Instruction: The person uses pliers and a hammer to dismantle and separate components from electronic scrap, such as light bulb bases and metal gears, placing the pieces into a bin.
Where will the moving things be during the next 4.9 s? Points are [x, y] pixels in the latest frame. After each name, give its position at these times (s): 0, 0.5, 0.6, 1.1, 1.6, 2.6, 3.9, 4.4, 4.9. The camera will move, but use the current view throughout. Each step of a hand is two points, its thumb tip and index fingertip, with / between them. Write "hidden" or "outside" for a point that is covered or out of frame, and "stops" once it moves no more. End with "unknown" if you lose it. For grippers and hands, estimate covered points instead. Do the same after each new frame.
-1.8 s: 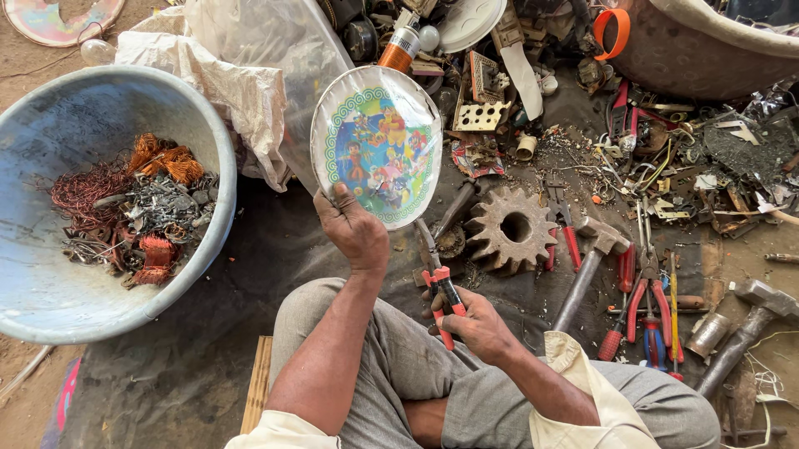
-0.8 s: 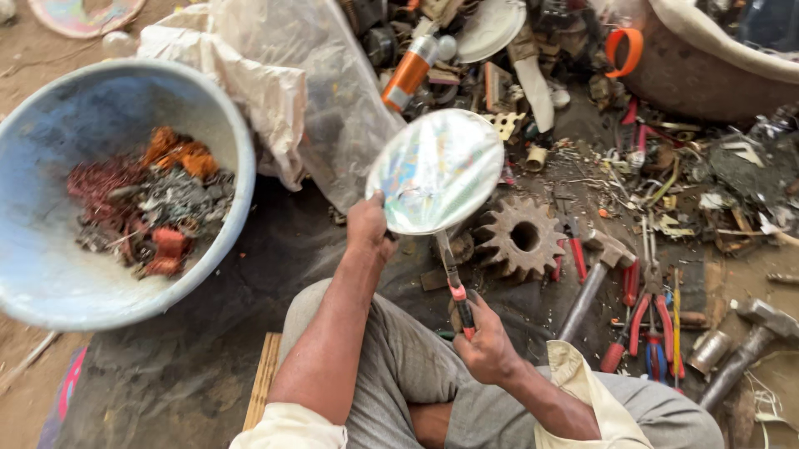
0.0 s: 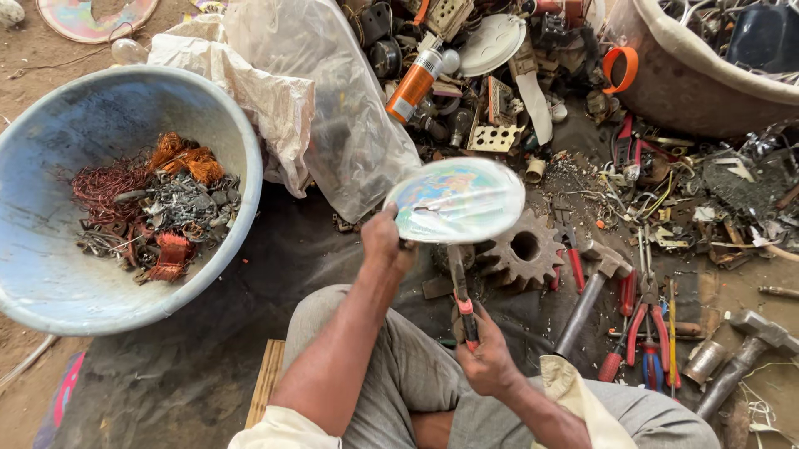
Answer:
round cartoon-printed fan disc: [454, 200] [381, 146] [385, 149] [392, 150] [411, 149] [409, 157] [445, 225] [460, 237] [473, 239]
red and black handled pliers: [463, 303] [455, 278] [447, 278] [446, 275] [448, 274] [457, 279] [499, 266] [518, 282] [539, 289]
left hand: [391, 202]/[407, 201] [344, 194]/[348, 190] [351, 194]/[353, 191] [361, 196]/[360, 195] [388, 207]/[379, 208] [365, 196]/[372, 190] [406, 216]/[422, 184] [443, 231]/[458, 208] [462, 238]/[478, 215]
right hand: [465, 344]/[459, 334] [452, 328]/[446, 296] [447, 330]/[439, 297] [445, 319]/[436, 301] [443, 318]/[439, 302] [438, 304]/[442, 297] [495, 313]/[492, 294] [536, 336]/[510, 293] [551, 337]/[541, 318]

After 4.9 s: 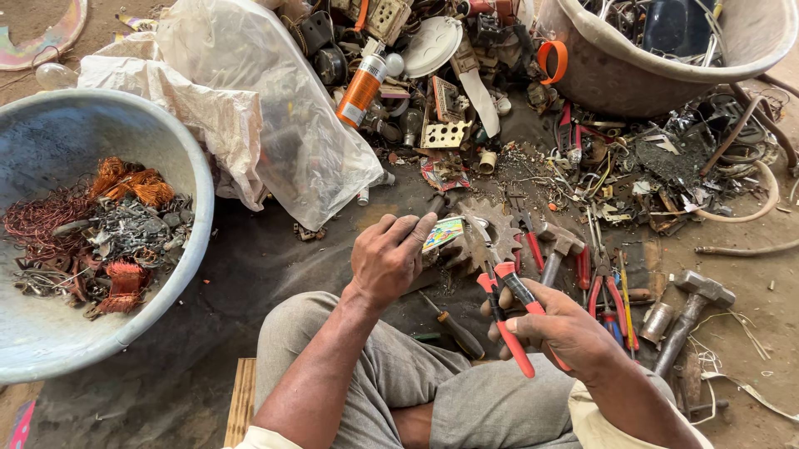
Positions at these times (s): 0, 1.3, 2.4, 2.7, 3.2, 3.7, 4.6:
round cartoon-printed fan disc: [431, 234] [412, 232] [408, 260] [398, 250] [385, 267] [371, 257] [371, 271]
red and black handled pliers: [497, 276] [446, 271] [447, 261] [436, 276] [462, 370] [553, 423] [462, 328]
left hand: [419, 235]/[432, 211] [391, 210]/[402, 196] [392, 224]/[393, 220] [384, 216]/[387, 208] [360, 205]/[356, 224] [330, 186]/[333, 201] [413, 212]/[411, 223]
right hand: [511, 320]/[501, 303] [449, 336]/[450, 303] [446, 285]/[450, 250] [437, 316]/[435, 303] [495, 441]/[465, 414] outside/[542, 422] [437, 259]/[432, 251]

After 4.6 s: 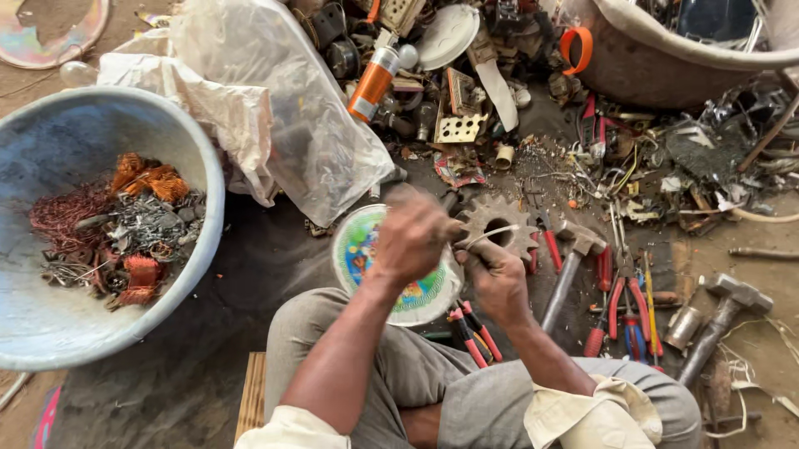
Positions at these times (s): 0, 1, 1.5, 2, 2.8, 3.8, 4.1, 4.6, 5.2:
round cartoon-printed fan disc: [395, 264] [415, 250] [405, 276] [432, 286] [428, 294] [438, 284] [437, 277] [430, 288] [429, 289]
thin white rim strip: [489, 233] [577, 206] [580, 218] [597, 229] [455, 169] [606, 219] [568, 148] [617, 161] [664, 180]
left hand: [439, 206]/[437, 217] [355, 185]/[363, 205] [459, 223]/[442, 237] [429, 206]/[416, 228] [447, 229]/[433, 247] [420, 207]/[415, 229] [413, 198]/[402, 216] [465, 236]/[446, 253] [451, 230]/[438, 248]
right hand: [461, 254]/[457, 246] [556, 246]/[561, 235] [465, 257]/[462, 250] [545, 235]/[535, 226] [482, 238]/[481, 238] [576, 223]/[568, 219] [482, 251]/[478, 246] [513, 232]/[500, 232] [549, 247]/[538, 249]

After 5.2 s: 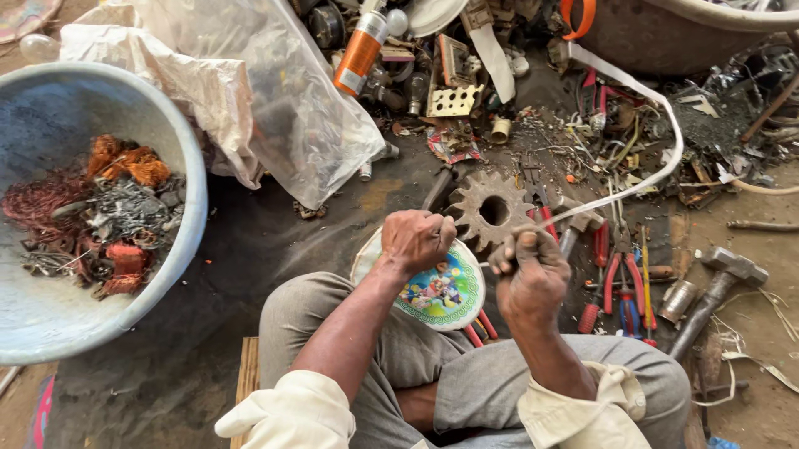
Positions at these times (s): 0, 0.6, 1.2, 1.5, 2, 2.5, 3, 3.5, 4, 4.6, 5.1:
round cartoon-printed fan disc: [422, 278] [397, 255] [401, 260] [401, 260] [401, 260] [401, 260] [401, 260] [406, 269] [440, 271] [318, 133] [327, 125]
thin white rim strip: [668, 162] [577, 81] [516, 223] [470, 238] [477, 215] [454, 226] [470, 228] outside hidden hidden hidden
thin wire ring: hidden hidden hidden hidden hidden hidden hidden hidden [457, 195] [474, 252] [482, 331]
left hand: [444, 217]/[432, 236] [382, 170]/[359, 162] [401, 218]/[419, 201] [455, 253]/[451, 231] [472, 249]/[454, 205] [468, 237]/[449, 204] [438, 199]/[418, 182] [414, 226]/[408, 205] [417, 205]/[417, 207] [259, 164]/[271, 159] [263, 162]/[274, 155]
right hand: [545, 234]/[534, 236] [538, 221]/[529, 211] [481, 258]/[468, 248] [479, 242]/[478, 221] [508, 226]/[501, 230] [441, 262]/[430, 245] [476, 231]/[465, 228] [614, 106]/[591, 131] [486, 241]/[496, 219] [524, 215]/[514, 213] [491, 254]/[480, 255]

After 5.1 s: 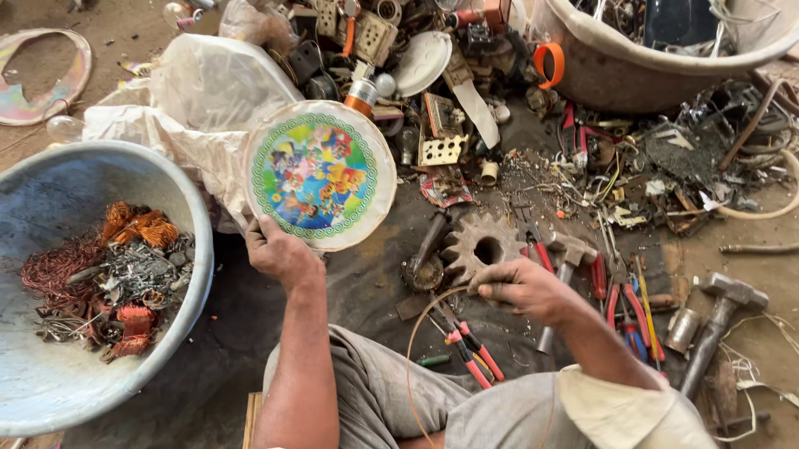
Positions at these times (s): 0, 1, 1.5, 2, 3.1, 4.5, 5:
round cartoon-printed fan disc: [320, 176] [376, 302] outside stops
translucent white plastic bag: [225, 90] [225, 90] [225, 90] [253, 110] [351, 234] [375, 244] [345, 141]
left hand: [262, 215]/[271, 207] [329, 265]/[334, 262] [331, 325]/[306, 301] [238, 82]/[203, 75] [380, 269]/[375, 254] [376, 231]/[378, 215] [257, 12]/outside
right hand: [482, 285]/[472, 287] [469, 308]/[469, 288] [455, 320]/[456, 295] [447, 321]/[445, 300] [427, 311]/[418, 293] [480, 292]/[471, 267] [508, 252]/[508, 232]

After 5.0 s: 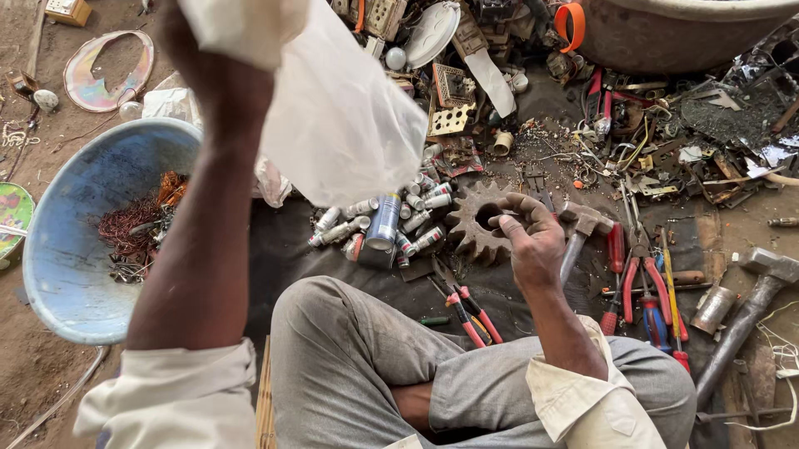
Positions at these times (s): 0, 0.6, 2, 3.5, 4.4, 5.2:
translucent white plastic bag: [331, 106] [452, 306] [393, 270] hidden hidden hidden
pale green bulb base: [301, 154] [301, 154] [301, 154] [399, 200] [461, 219] [461, 217]
small metal-handled hammer: [572, 251] [572, 251] [572, 251] [559, 254] [588, 184] [568, 224]
left hand: outside [420, 322]/[395, 287] [415, 290]/[414, 272] [415, 217]/[400, 189] [442, 233]/[444, 200] [442, 235]/[443, 201]
right hand: [505, 216]/[508, 197] [439, 265]/[424, 255] [461, 290]/[441, 261] [545, 211]/[556, 203] [541, 233]/[554, 229] [488, 274]/[495, 271]

